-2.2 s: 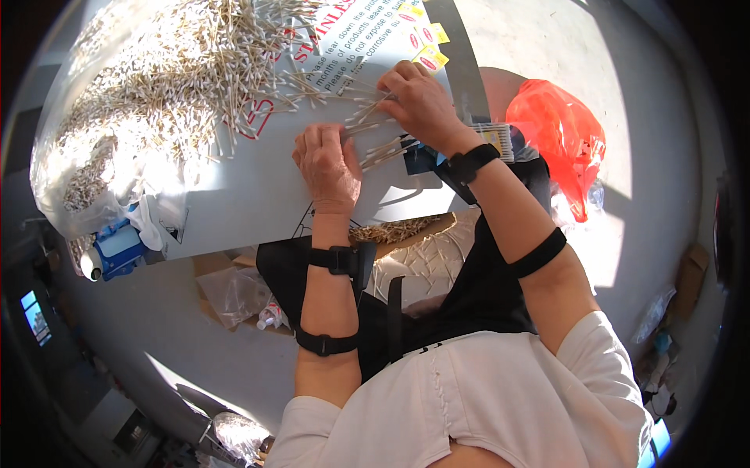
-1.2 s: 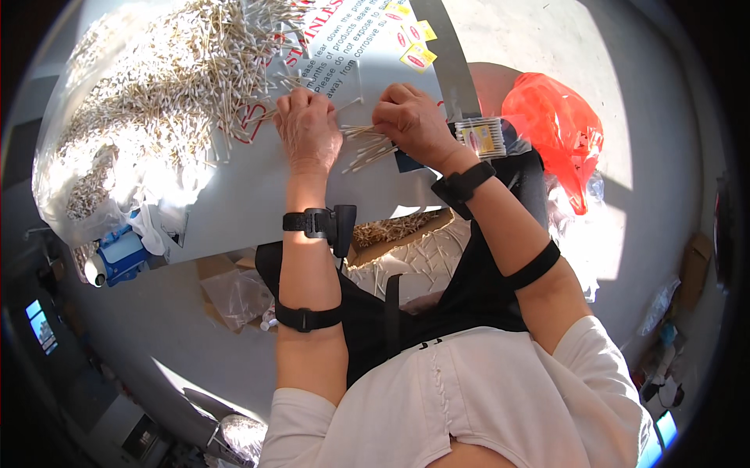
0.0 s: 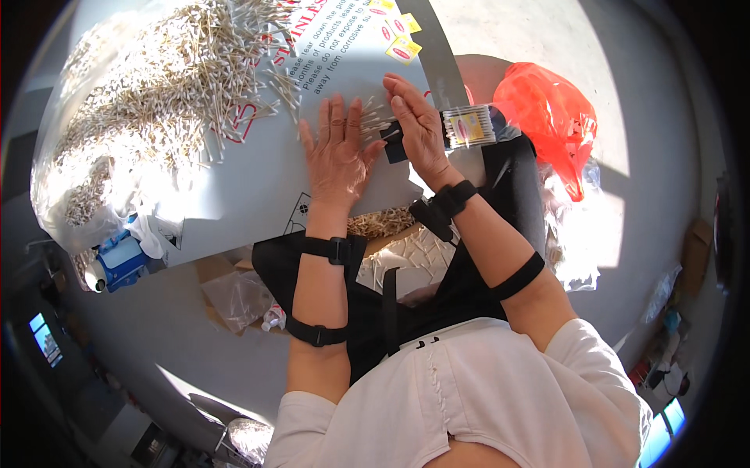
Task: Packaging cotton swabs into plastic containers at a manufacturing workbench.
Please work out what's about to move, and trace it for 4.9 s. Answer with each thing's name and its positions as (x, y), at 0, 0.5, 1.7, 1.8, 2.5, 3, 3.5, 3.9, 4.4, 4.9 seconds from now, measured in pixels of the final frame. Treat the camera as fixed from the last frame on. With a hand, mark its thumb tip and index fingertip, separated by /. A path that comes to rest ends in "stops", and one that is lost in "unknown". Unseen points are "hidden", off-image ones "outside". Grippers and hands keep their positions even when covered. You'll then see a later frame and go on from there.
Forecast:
bunch of cotton swabs: (361, 124) (355, 126) (360, 134) (360, 134) (363, 131) (358, 130) (364, 128) (364, 133) (370, 141) (370, 142)
left hand: (376, 139)/(354, 102) (362, 140)/(329, 104) (328, 100)/(328, 95) (330, 101)/(327, 87) (338, 123)/(299, 98) (293, 91)/(290, 74) (358, 139)/(342, 107) (391, 161)/(353, 119) (393, 168)/(361, 125) (387, 161)/(363, 122)
right hand: (395, 99)/(385, 81) (375, 107)/(376, 101) (398, 103)/(394, 94) (399, 123)/(399, 103) (401, 90)/(394, 74) (386, 68)/(373, 56) (397, 86)/(387, 75) (398, 122)/(393, 104) (388, 118)/(385, 114) (386, 109)/(388, 108)

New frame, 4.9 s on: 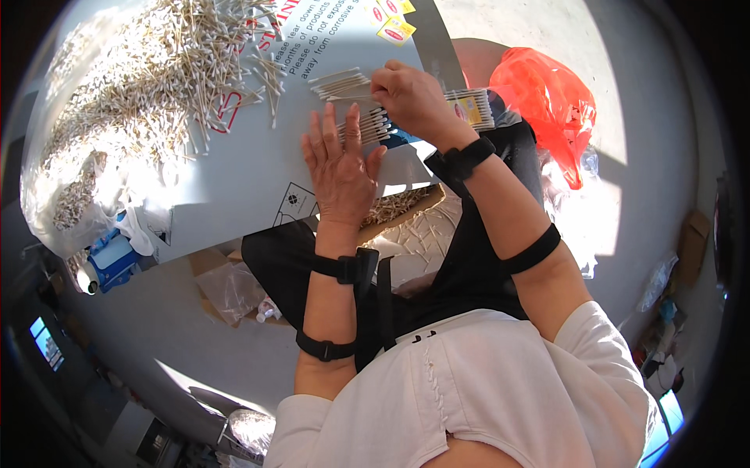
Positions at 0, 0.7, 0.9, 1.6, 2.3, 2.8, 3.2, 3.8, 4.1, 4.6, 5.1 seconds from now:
bunch of cotton swabs: (361, 126) (360, 134) (361, 134) (354, 111) (353, 123) (359, 120) (362, 120) (360, 122) (363, 119) stops
left hand: (380, 146)/(353, 106) (392, 149)/(357, 119) (392, 148)/(356, 102) (378, 124)/(348, 82) (334, 116)/(311, 89) (293, 97)/(288, 75) (301, 124)/(289, 99) (302, 113)/(290, 91) (289, 107)/(287, 84) (320, 101)/(300, 79) (391, 152)/(352, 92)
right hand: (378, 92)/(380, 91) (380, 93)/(381, 90) (389, 85)/(388, 79) (404, 87)/(392, 73) (404, 92)/(390, 73) (395, 72)/(382, 54) (401, 85)/(387, 67) (396, 95)/(385, 75) (402, 84)/(391, 66) (395, 82)/(393, 66) (401, 133)/(400, 127)

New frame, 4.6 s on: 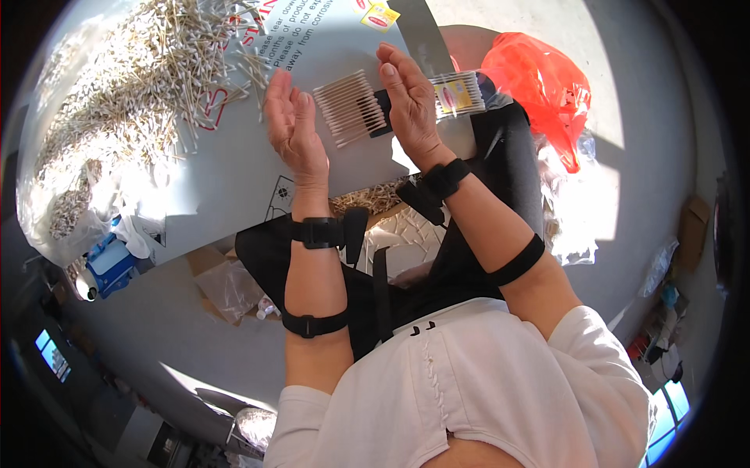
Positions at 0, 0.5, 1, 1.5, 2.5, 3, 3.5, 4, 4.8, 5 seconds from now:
left hand: (305, 91)/(285, 71) (381, 139)/(338, 81) (385, 138)/(339, 81) (385, 136)/(338, 82) (386, 134)/(338, 83) (386, 132)/(338, 82) (386, 133)/(338, 83) (386, 133)/(338, 83) (377, 131)/(338, 85) (376, 124)/(338, 82)
right hand: (380, 68)/(379, 52) (390, 120)/(388, 114) (384, 122)/(382, 120) (386, 112)/(385, 110) (380, 104)/(379, 102) (379, 99)/(374, 94) (376, 90)/(374, 86) (373, 91)/(370, 85) (390, 122)/(371, 87) (392, 125)/(372, 91)

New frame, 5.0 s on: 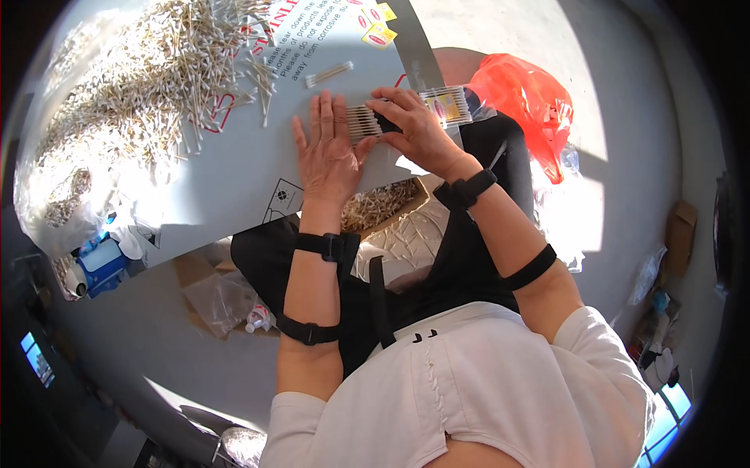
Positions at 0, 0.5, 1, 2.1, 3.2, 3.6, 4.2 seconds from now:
bunch of cotton swabs: (354, 123) (359, 123) (357, 123) (370, 118) (385, 120) (393, 116) (405, 111)
left hand: (370, 136)/(337, 96) (375, 139)/(345, 97) (385, 150)/(352, 100) (355, 104)/(339, 82) (398, 138)/(378, 94) unknown
right hand: (385, 137)/(368, 104) (398, 123)/(393, 101) (382, 126)/(381, 125) (382, 97)/(375, 79) (410, 127)/(400, 92) unknown

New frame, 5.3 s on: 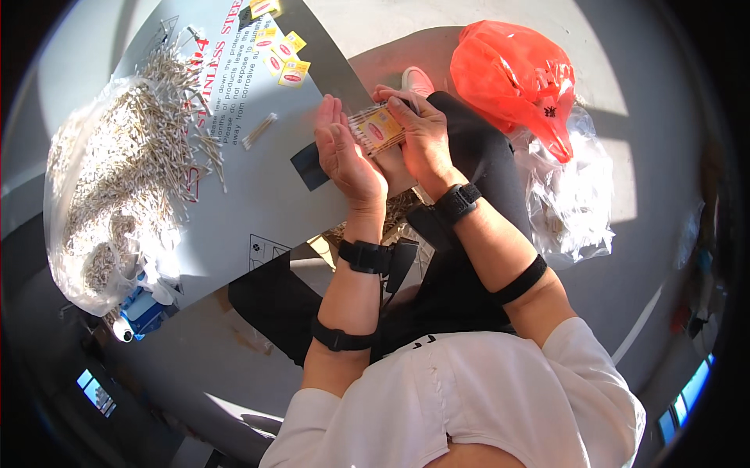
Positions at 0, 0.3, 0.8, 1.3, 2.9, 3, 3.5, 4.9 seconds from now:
small bunch of cotton swabs: (259, 130) (259, 130) (288, 173) (285, 190) hidden hidden (253, 192) (253, 192)
left hand: (325, 125)/(324, 100) (274, 143)/(255, 128) (286, 165)/(274, 160) (259, 169)/(251, 173) (305, 122)/(303, 119) (301, 120)/(302, 118) (268, 166)/(254, 153) (276, 156)/(270, 144)
right hand: (391, 99)/(381, 92) (408, 92)/(429, 69) (313, 163)/(299, 155) (314, 173)/(310, 171) (313, 180)/(306, 176) (314, 179)/(308, 175) (314, 134)/(303, 122) (315, 145)/(307, 129)

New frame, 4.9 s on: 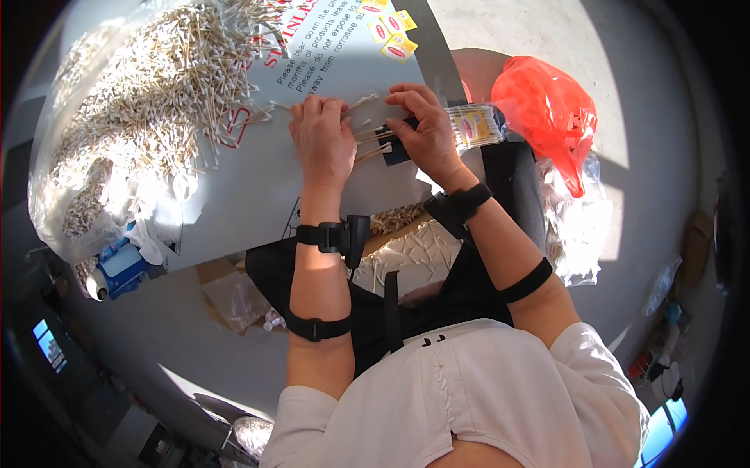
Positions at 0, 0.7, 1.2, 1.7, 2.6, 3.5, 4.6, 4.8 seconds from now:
small bunch of cotton swabs: (369, 150) (369, 150) (369, 150) (369, 150) (362, 134) (369, 135) stops
left hand: (344, 122)/(343, 107) (326, 109)/(323, 102) (266, 130)/(257, 140) (310, 119)/(306, 121) (330, 121)/(321, 101) (401, 172)/(365, 122) (360, 168)/(328, 128) (379, 176)/(352, 133)
right hand: (393, 122)/(392, 104) (402, 123)/(399, 107) (402, 119)/(399, 109) (402, 119)/(397, 109) (404, 101)/(395, 84) (401, 154)/(400, 153) (404, 149)/(406, 143) (401, 151)/(399, 143)

